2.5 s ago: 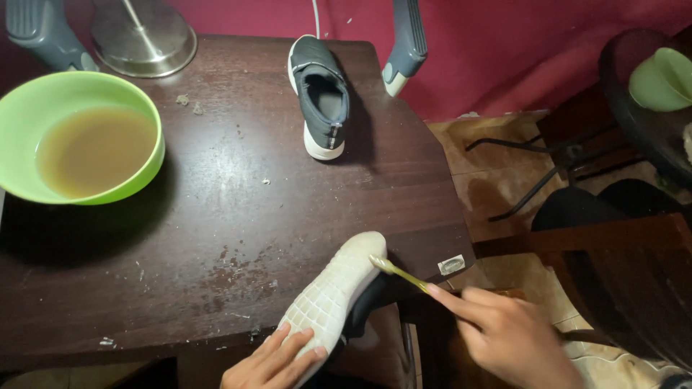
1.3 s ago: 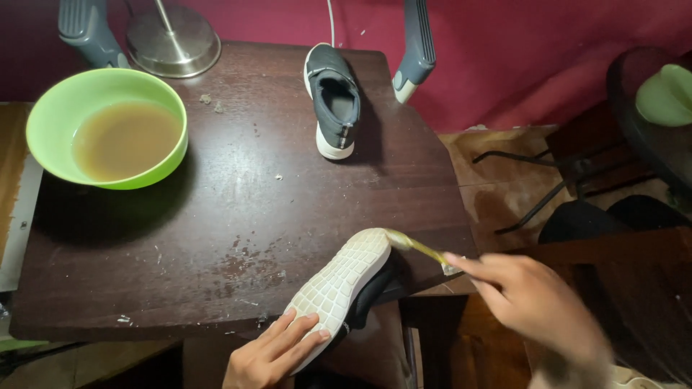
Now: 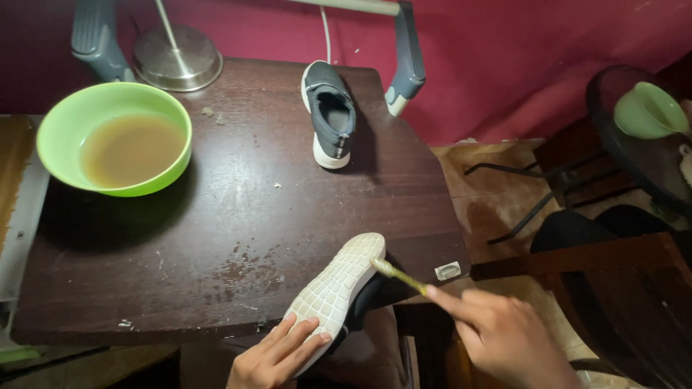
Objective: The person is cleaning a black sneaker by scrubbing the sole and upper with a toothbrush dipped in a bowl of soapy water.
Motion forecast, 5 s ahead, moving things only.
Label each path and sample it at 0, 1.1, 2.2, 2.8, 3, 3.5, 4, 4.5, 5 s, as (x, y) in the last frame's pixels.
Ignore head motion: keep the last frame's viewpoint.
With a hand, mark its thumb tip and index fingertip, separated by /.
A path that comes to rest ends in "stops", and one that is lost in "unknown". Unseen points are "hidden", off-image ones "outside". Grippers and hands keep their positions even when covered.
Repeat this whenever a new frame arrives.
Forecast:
black sneaker with white sole: (335, 301) (338, 304) (341, 306) (342, 308) (343, 308) (343, 311) (343, 310) (299, 284) (273, 269)
yellow toothbrush: (413, 283) (400, 252) (400, 254) (377, 307) (373, 319) (379, 322) (401, 285) (432, 242) (354, 246)
left hand: (303, 376)/(325, 336) (324, 364)/(338, 347) (339, 364)/(346, 355) (333, 367)/(345, 358) (335, 365)/(346, 357) (333, 363)/(346, 358) (326, 365)/(347, 356) (239, 293)/(244, 269) (245, 321)/(218, 294)
right hand: (462, 323)/(426, 287) (441, 282)/(405, 256) (439, 290)/(410, 259) (425, 325)/(376, 304) (436, 358)/(386, 324) (448, 350)/(395, 322) (450, 320)/(415, 289) (466, 288)/(453, 260) (386, 293)/(369, 262)

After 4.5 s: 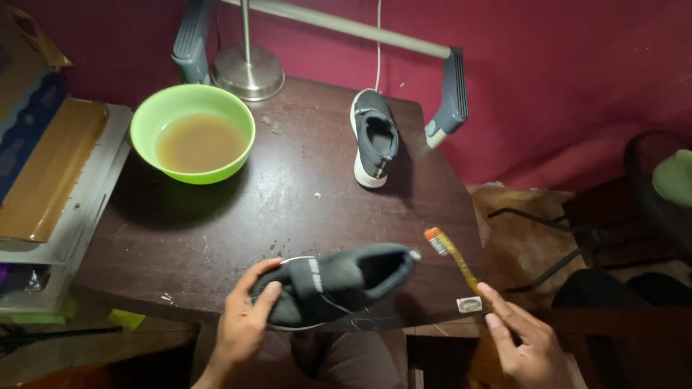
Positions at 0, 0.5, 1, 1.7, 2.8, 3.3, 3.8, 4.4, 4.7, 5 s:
black sneaker with white sole: (330, 286) (304, 271) (299, 269) (304, 276) (309, 285) (312, 279) (308, 269) (315, 271) (320, 274) (307, 270)
yellow toothbrush: (463, 267) (388, 258) (368, 275) (321, 332) (373, 309) (366, 292) (425, 260) (357, 255) (348, 267) (427, 244)
left hand: (275, 285)/(281, 263) (271, 315)/(252, 284) (268, 317)/(245, 292) (285, 331)/(237, 267) (271, 308)/(256, 275) (272, 306)/(263, 268) (289, 312)/(268, 265) (295, 316)/(263, 290) (295, 313)/(271, 300) (292, 318)/(268, 267)
right hand: (492, 317)/(482, 287) (413, 308)/(401, 275) (396, 317)/(381, 288) (333, 337)/(356, 382) (400, 312)/(374, 304) (390, 299)/(369, 289) (445, 301)/(442, 271) (390, 299)/(374, 269) (388, 306)/(365, 273) (443, 292)/(440, 262)

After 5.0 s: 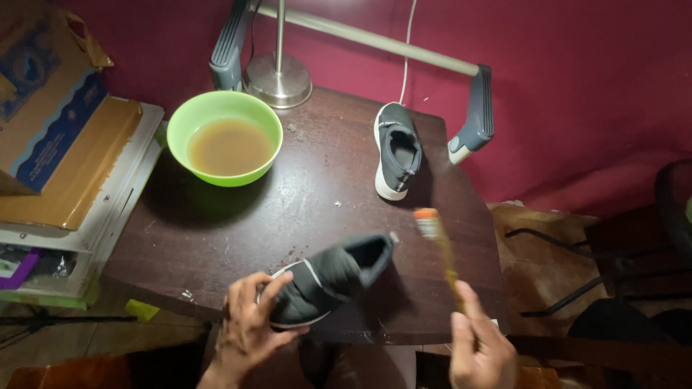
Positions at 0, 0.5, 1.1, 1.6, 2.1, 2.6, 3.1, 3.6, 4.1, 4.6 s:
black sneaker with white sole: (324, 282) (331, 275) (332, 268) (332, 269) (333, 268) (333, 273) (330, 277) stops
yellow toothbrush: (449, 266) (398, 308) (418, 271) (370, 293) (381, 288) (446, 257) (372, 288) (368, 279) (386, 268) (393, 267)
left hand: (306, 328)/(287, 276) (356, 275)/(346, 228) (335, 237)/(327, 235) (331, 238)/(331, 236) (331, 240)/(329, 233) (338, 250)/(330, 233) (350, 273)/(336, 240) (345, 272)/(331, 236) (340, 267)/(335, 248) (342, 264)/(336, 253)
right hand: (462, 316)/(461, 286) (411, 350)/(410, 329) (420, 314)/(425, 285) (392, 325)/(382, 319) (406, 326)/(388, 319) (447, 302)/(442, 284) (397, 327)/(383, 290) (397, 335)/(381, 289) (414, 315)/(398, 277) (421, 317)/(403, 277)

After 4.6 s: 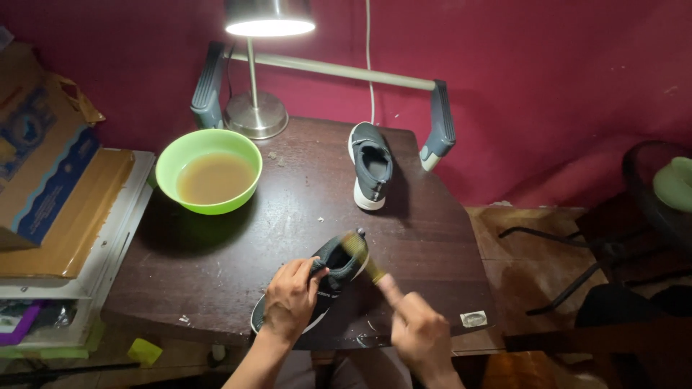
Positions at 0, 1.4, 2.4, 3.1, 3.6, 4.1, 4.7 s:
black sneaker with white sole: (313, 285) (312, 288) (313, 286) (313, 284) (315, 278) (315, 277) (323, 269)
yellow toothbrush: (373, 269) (371, 277) (359, 277) (385, 268) (361, 292) (367, 281) (373, 268)
left hand: (324, 271)/(318, 262) (326, 270)/(317, 268) (330, 274)/(320, 261) (334, 279)/(322, 259) (324, 275)/(315, 261) (321, 274)/(318, 262) (337, 275)/(333, 263)
right hand: (405, 313)/(383, 277) (396, 316)/(383, 285) (394, 323)/(370, 284) (410, 298)/(399, 272) (390, 322)/(374, 295) (393, 314)/(382, 285) (398, 267)/(386, 269)

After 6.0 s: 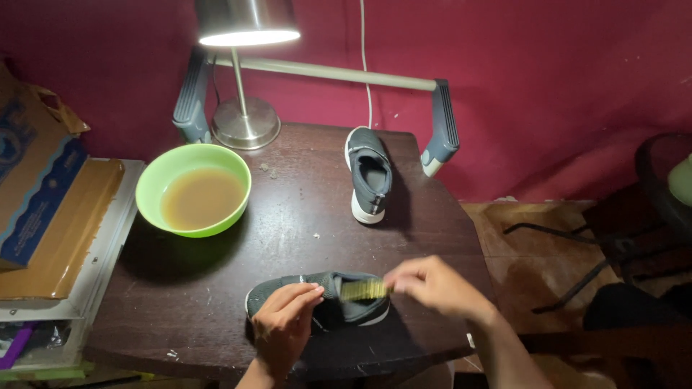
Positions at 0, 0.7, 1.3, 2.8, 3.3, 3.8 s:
black sneaker with white sole: (318, 300) (316, 300) (317, 295) (326, 296) (292, 287) (286, 310)
yellow toothbrush: (372, 290) (376, 310) (374, 295) (465, 262) (479, 318) (360, 347)
left hand: (319, 294)/(322, 293) (317, 293)/(319, 290) (318, 294)/(322, 292) (300, 350)/(308, 263) (258, 296)/(304, 301) (249, 303)/(310, 317)
right hand: (396, 284)/(383, 287) (401, 316)/(375, 310) (416, 300)/(380, 294) (481, 290)/(474, 269) (497, 347)/(475, 319) (382, 381)/(378, 347)

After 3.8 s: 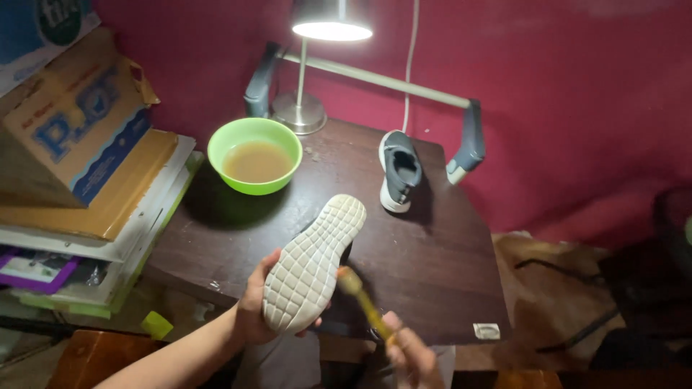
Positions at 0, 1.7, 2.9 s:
black sneaker with white sole: (311, 264) (284, 288) (288, 293)
yellow toothbrush: (372, 314) (330, 305) (297, 358)
left hand: (279, 250)/(332, 276) (241, 279)/(288, 281) (249, 286)/(298, 296)
right hand: (390, 348)/(389, 317) (344, 324)/(368, 336) (316, 346)/(327, 318)

